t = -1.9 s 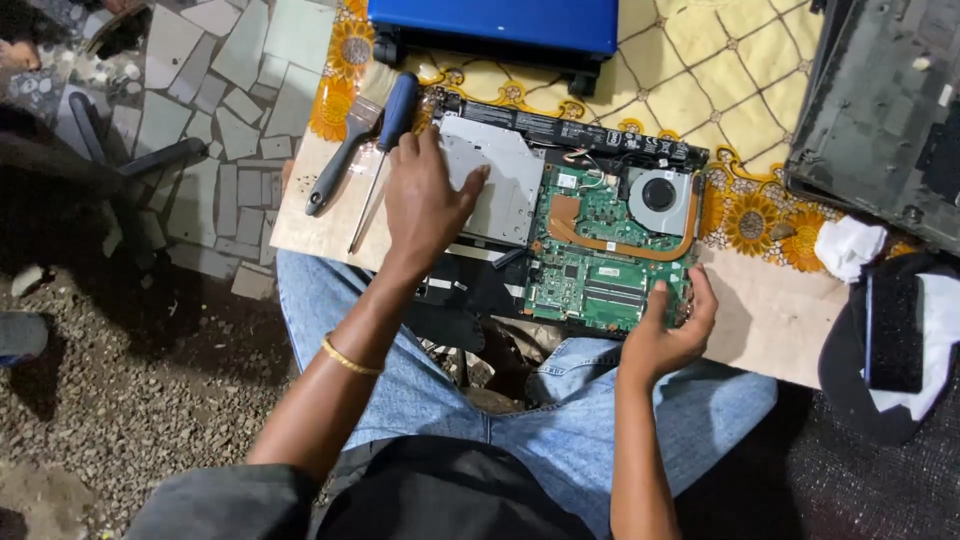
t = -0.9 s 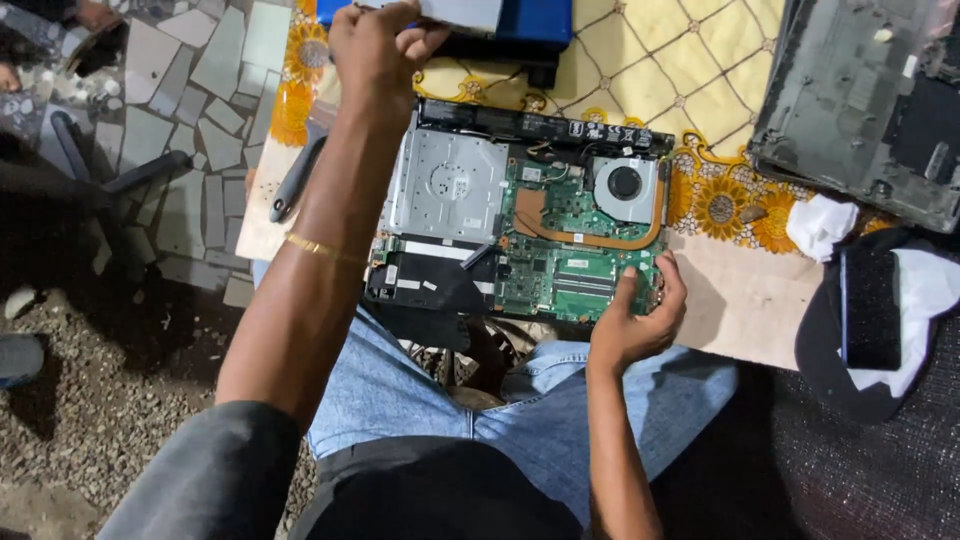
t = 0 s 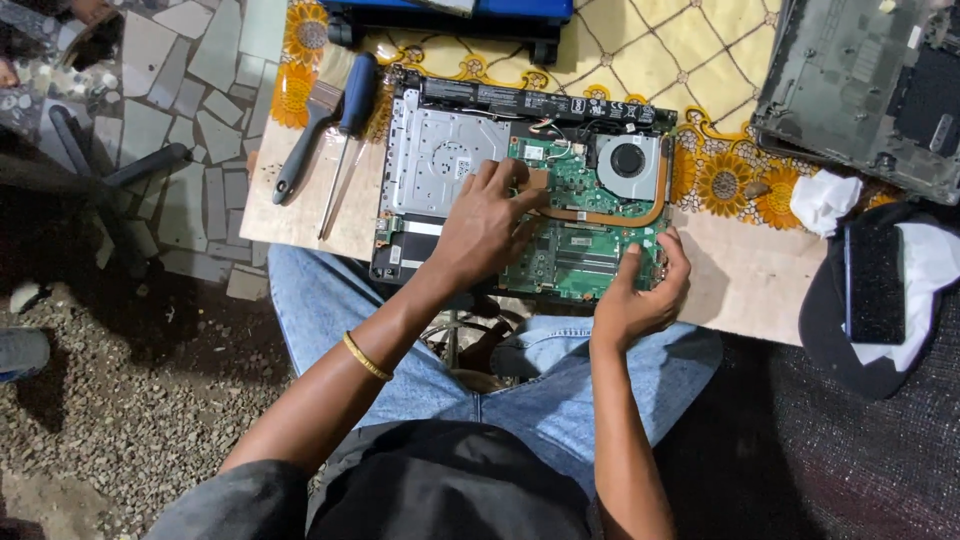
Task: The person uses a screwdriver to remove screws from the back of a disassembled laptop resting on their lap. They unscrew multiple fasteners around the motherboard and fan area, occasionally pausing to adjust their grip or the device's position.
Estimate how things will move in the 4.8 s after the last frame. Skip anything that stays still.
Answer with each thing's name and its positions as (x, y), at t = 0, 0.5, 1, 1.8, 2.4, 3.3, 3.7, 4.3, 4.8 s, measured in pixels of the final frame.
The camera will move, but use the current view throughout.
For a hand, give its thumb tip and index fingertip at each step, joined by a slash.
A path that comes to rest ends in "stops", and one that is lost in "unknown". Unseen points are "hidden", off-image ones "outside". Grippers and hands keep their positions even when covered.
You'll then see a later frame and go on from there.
blue-handled screwdriver: (350, 126) (350, 126) (350, 126) (348, 102) (289, 66) (521, 129) (540, 121) (568, 108) (591, 97)
left hand: (533, 218)/(544, 207) (528, 246)/(543, 206) (521, 244)/(528, 221) (352, 109)/(333, 92) outside (512, 89)/(554, 138) (534, 113)/(555, 135) (594, 128)/(529, 119) (569, 158)/(630, 99)
right hand: (635, 247)/(658, 238) (635, 248)/(659, 239) (637, 250)/(659, 241) (638, 243)/(649, 238) (640, 248)/(655, 239) (637, 245)/(651, 243) (638, 247)/(651, 243) (646, 251)/(667, 242) (543, 150)/(590, 99)

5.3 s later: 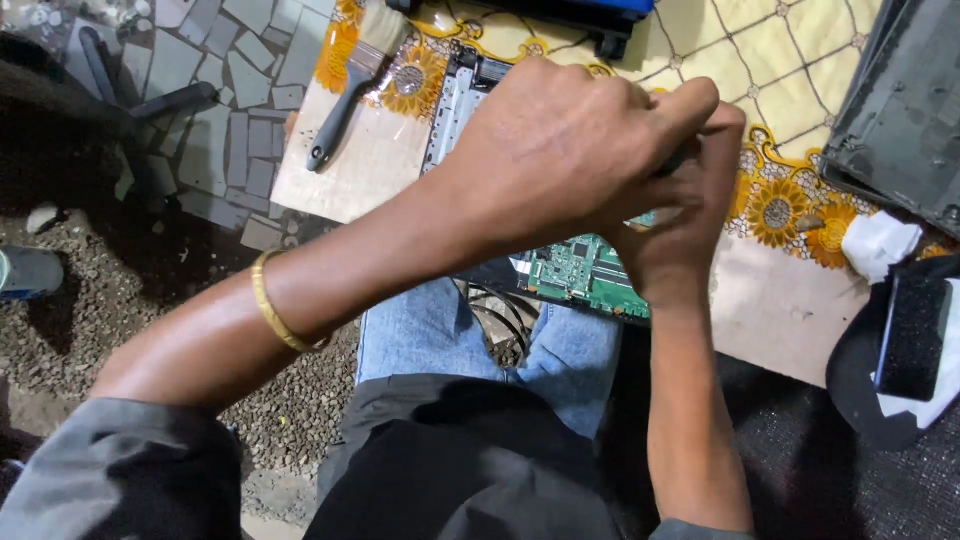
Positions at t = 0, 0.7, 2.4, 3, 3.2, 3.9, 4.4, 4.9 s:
blue-handled screwdriver: (675, 158) (649, 163) (723, 84) (697, 79) (567, 143) (643, 120) (686, 106) (695, 99)
left hand: (690, 167)/(668, 113) (675, 188)/(704, 90) (659, 97)/(674, 37) (603, 49)/(597, 18) (620, 22)/(620, 10) unknown
right hand: (597, 180)/(667, 132) (633, 210)/(707, 61) (578, 225)/(594, 218) (653, 252)/(625, 257) (765, 284)/(730, 301) (759, 264)/(741, 280) (623, 203)/(622, 166) (610, 180)/(608, 180)

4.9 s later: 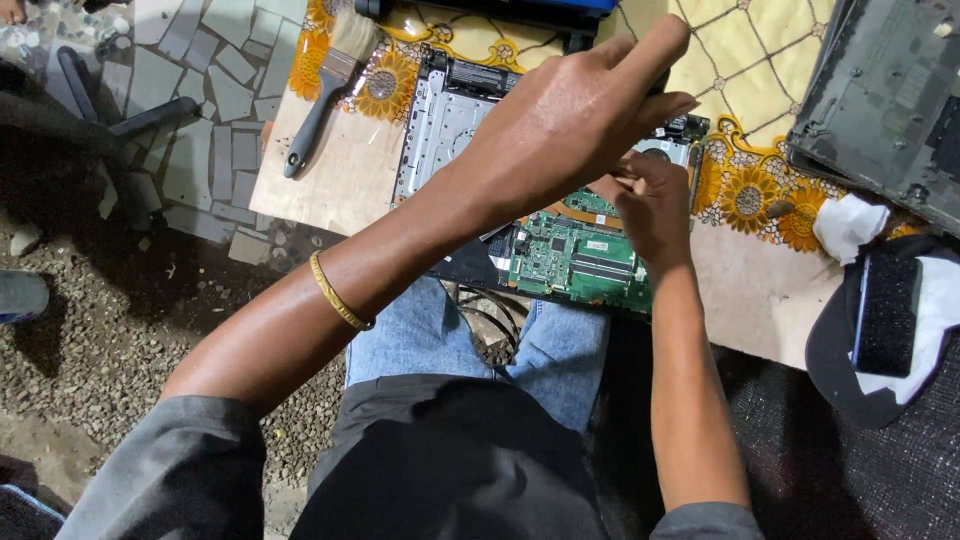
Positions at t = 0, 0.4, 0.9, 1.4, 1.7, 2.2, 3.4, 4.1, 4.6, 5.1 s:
blue-handled screwdriver: (654, 90) (666, 129) (673, 121) (669, 118) (667, 116) (665, 129) (678, 121) (771, 30) (654, 18) (574, 9)
left hand: (686, 107)/(670, 71) (647, 120)/(731, 67) (728, 145)/(661, 80) (655, 126)/(708, 75) (650, 130)/(707, 49) (721, 195)/(670, 47) (668, 140)/(672, 88) (754, 73)/(740, 21) unknown
right hand: (583, 173)/(581, 173) (597, 179)/(629, 210) (674, 130)/(686, 100) (614, 120)/(662, 97) (686, 205)/(683, 89) (688, 130)/(722, 80) (622, 168)/(746, 34) (667, 201)/(651, 210) (829, 219)/(755, 233) (794, 233)/(757, 244)

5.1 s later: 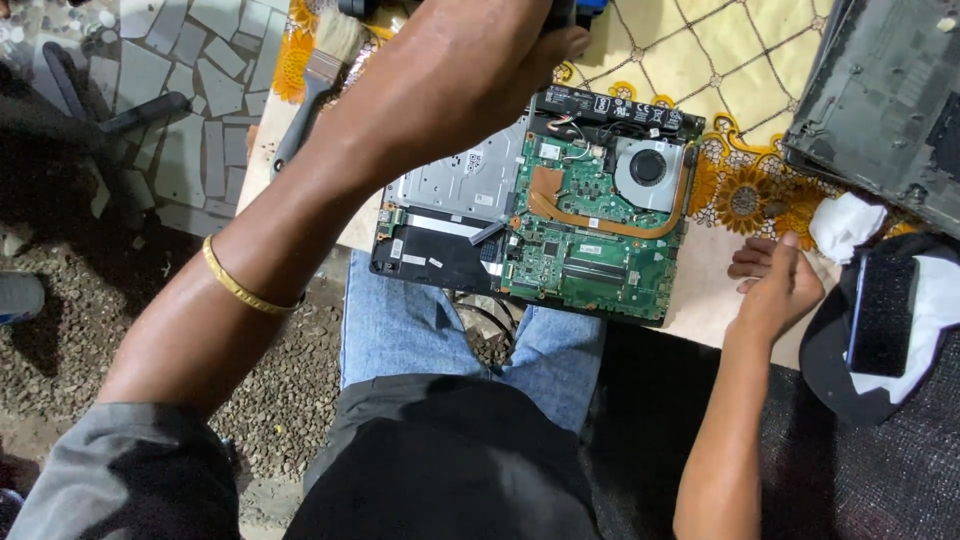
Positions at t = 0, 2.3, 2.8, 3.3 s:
right hand: (790, 235)/(753, 245) (785, 234)/(749, 249) (783, 233)/(751, 247) (666, 160)/(719, 110)

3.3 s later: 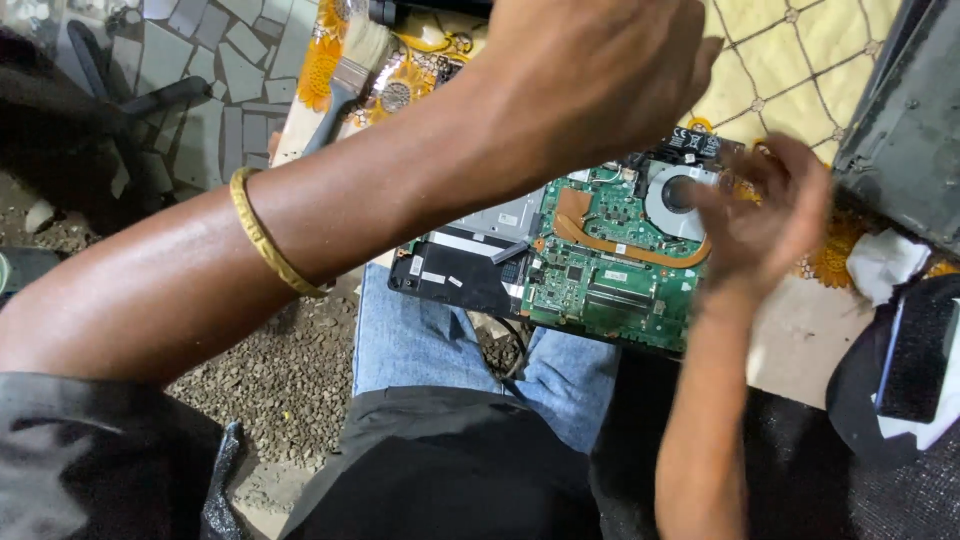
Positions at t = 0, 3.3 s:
left hand: (727, 40)/(628, 92) (672, 80)/outside
right hand: (710, 196)/(771, 146) (606, 119)/(636, 133)

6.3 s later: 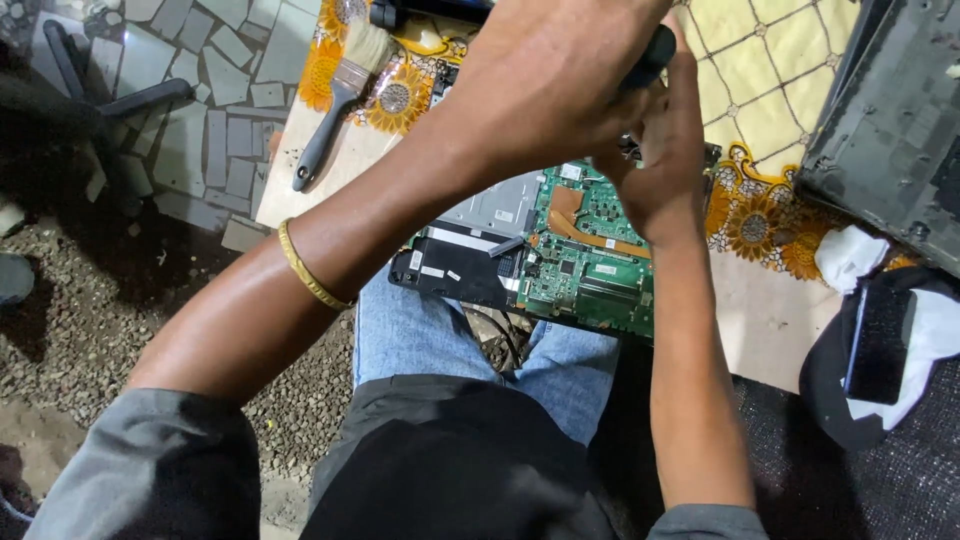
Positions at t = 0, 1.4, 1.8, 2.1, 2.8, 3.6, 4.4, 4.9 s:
blue-handled screwdriver: (645, 66) (708, 62) (664, 62) (666, 71) (689, 82) (713, 93) (700, 106) (696, 68)
right hand: (578, 119)/(655, 22) (777, 255)/(746, 259) (771, 255)/(737, 267) (773, 253)/(737, 268) (785, 225)/(752, 240) (741, 102)/(702, 142) (648, 161)/(660, 133) (650, 168)/(700, 88)

